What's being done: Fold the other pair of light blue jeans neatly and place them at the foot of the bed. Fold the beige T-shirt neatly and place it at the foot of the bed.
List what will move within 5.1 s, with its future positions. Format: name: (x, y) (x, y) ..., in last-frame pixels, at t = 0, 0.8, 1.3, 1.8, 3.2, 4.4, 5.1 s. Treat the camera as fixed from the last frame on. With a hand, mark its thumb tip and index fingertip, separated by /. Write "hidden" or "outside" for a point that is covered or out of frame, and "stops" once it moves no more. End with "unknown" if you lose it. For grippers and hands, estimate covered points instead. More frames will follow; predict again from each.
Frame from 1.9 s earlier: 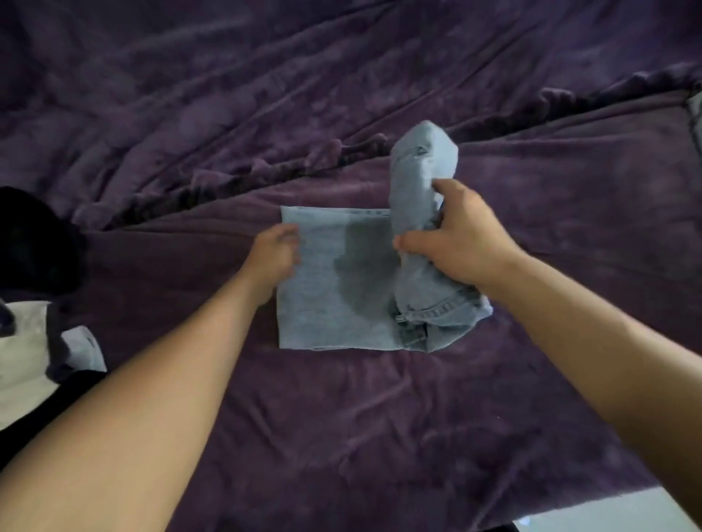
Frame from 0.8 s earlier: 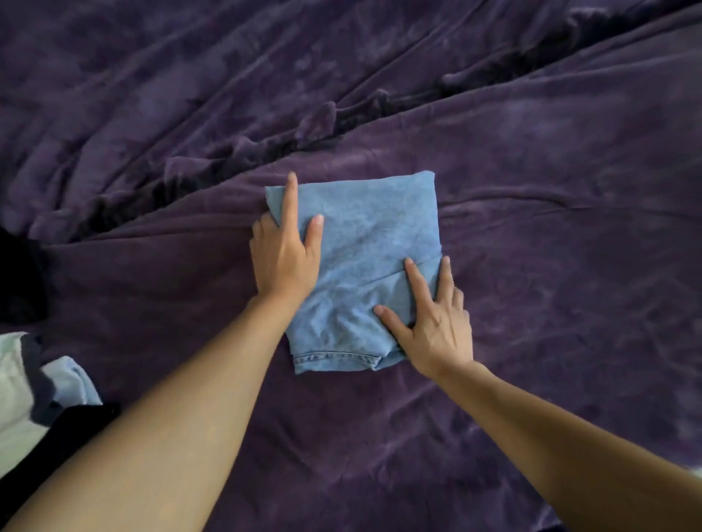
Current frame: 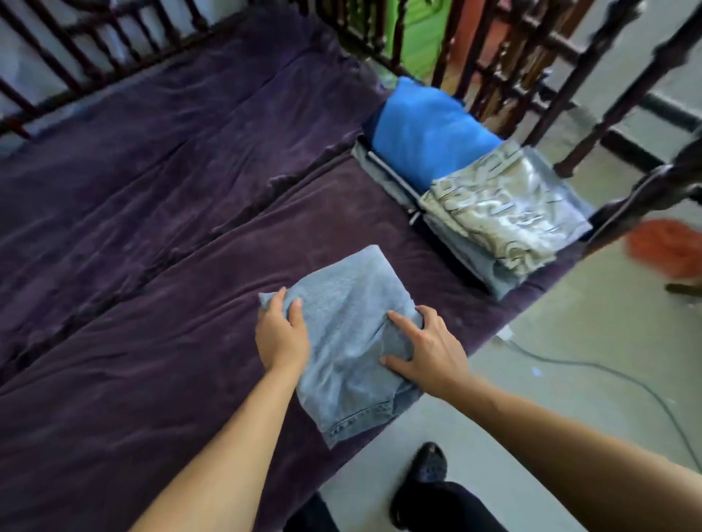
light blue jeans: (349, 342) (460, 99) (439, 122) stops
left hand: (294, 299)/(282, 287) (407, 62)/(390, 64) (416, 131)/(407, 113) (421, 154)/(414, 147) outside outside outside
right hand: (380, 359)/(391, 308) (489, 106)/(494, 68) (446, 157)/(453, 129) (468, 157)/(466, 135) outside outside outside

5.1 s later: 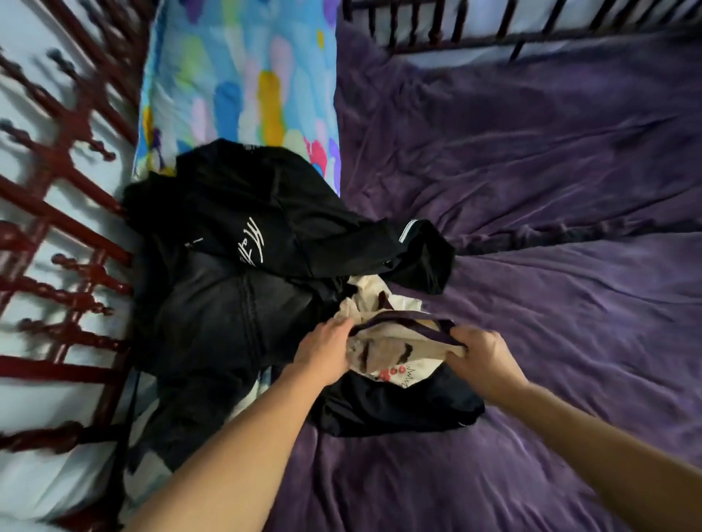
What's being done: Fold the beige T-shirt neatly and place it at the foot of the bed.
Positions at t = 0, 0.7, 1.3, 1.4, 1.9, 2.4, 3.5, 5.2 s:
beige printed T-shirt: (389, 340) hidden hidden hidden hidden hidden hidden outside
left hand: (348, 352)/(350, 326) outside unknown

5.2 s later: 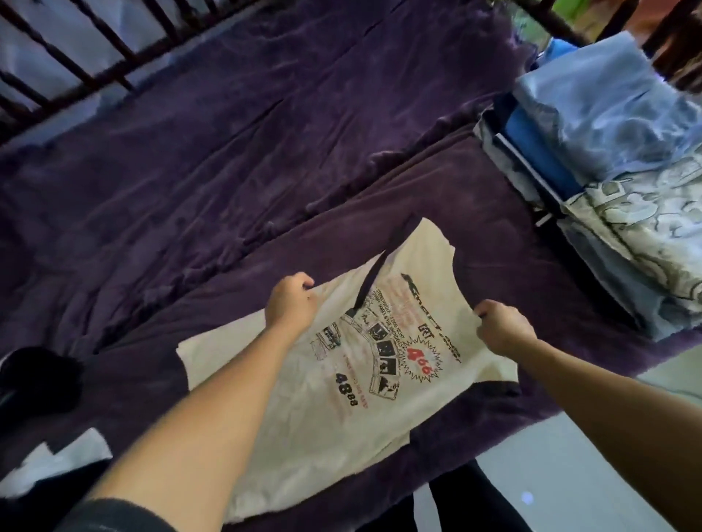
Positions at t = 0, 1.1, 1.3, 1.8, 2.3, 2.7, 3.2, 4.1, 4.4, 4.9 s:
beige printed T-shirt: (351, 378) (348, 391) (345, 407) (349, 397) (323, 422) (308, 423) (310, 420) (238, 457) (249, 446) (268, 447)
left hand: (312, 294)/(312, 285) (208, 457)/(206, 457) (239, 502)/(229, 507) (334, 443)/(335, 423) (336, 482)/(340, 471) (312, 489)/(310, 471) (331, 431)/(336, 403) (161, 509)/(163, 495) (197, 432)/(179, 422) (227, 451)/(235, 422)
right hand: (484, 328)/(474, 312) (461, 315)/(458, 308) (479, 352)/(471, 346) (468, 330)/(497, 326) (391, 374)/(393, 347) (354, 395)/(355, 375) (379, 380)/(381, 373) (226, 439)/(224, 427) (273, 427)/(285, 394) (290, 437)/(291, 406)

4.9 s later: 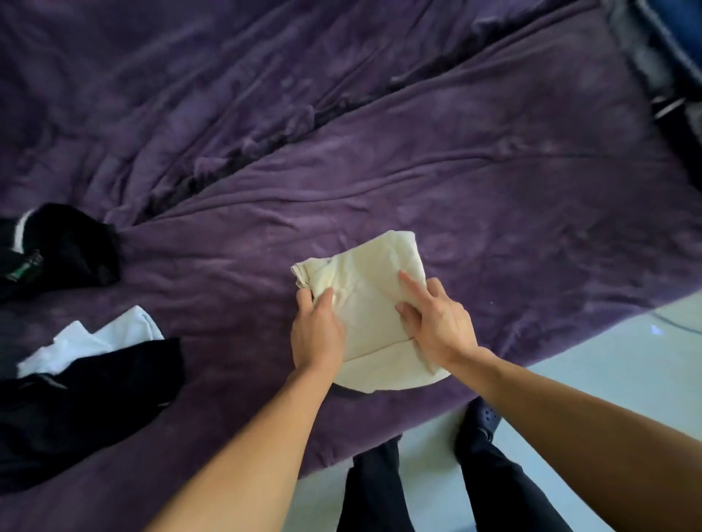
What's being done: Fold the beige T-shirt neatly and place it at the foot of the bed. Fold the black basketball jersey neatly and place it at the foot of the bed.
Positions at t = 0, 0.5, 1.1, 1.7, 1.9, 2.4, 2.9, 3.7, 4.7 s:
beige printed T-shirt: (373, 315) outside outside outside outside outside stops
left hand: (326, 315)/(330, 289) (682, 242)/(670, 210) outside outside outside outside outside/(698, 398) outside (0, 443)/outside
right hand: (404, 302)/(402, 272) outside outside outside outside outside outside (187, 453)/(187, 426) (109, 423)/(118, 404)

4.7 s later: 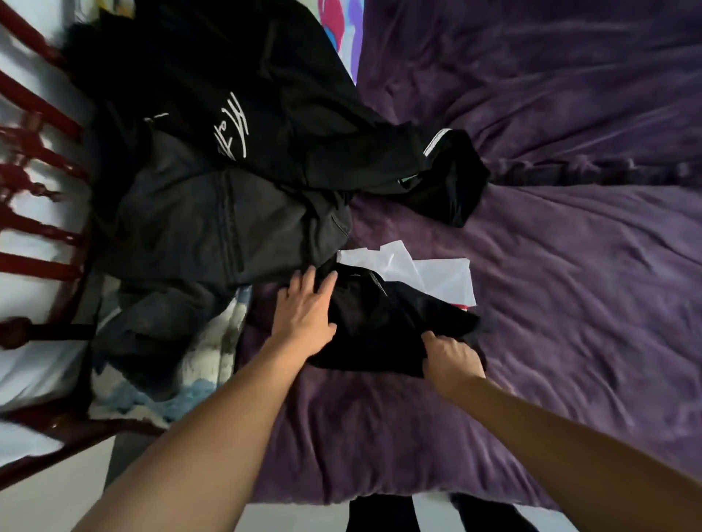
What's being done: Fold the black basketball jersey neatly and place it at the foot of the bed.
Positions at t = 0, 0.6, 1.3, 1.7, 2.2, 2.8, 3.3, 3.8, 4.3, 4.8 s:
black basketball jersey: (389, 318) (436, 335) hidden hidden hidden hidden hidden hidden hidden hidden
left hand: (333, 321)/(330, 269) (351, 305)/(335, 292) unknown
right hand: (427, 358)/(428, 343) (564, 363)/(571, 385) unknown

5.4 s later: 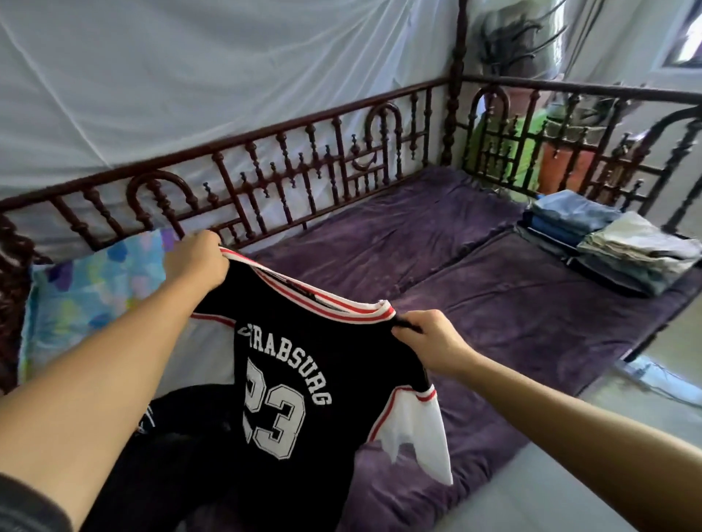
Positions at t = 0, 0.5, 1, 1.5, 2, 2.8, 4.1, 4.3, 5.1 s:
black basketball jersey: (296, 400) (430, 347) (501, 291) (505, 310) (489, 328) (505, 324) (531, 336) (525, 339) (519, 342)
left hand: (210, 255)/(215, 252) (408, 243)/(412, 233) (494, 215)/(493, 217) (490, 250)/(485, 249) (472, 348)/(462, 350) (428, 324)/(420, 327) (531, 382)/(512, 362) (513, 394)/(509, 394) (519, 379)/(510, 372)
right hand: (395, 329)/(409, 343) (510, 311)/(517, 319) (582, 264)/(585, 277) (577, 282)/(581, 287) (499, 295)/(506, 302) (576, 276)/(577, 277) (561, 312)/(554, 311) (562, 338)/(548, 334) (588, 349)/(583, 355)

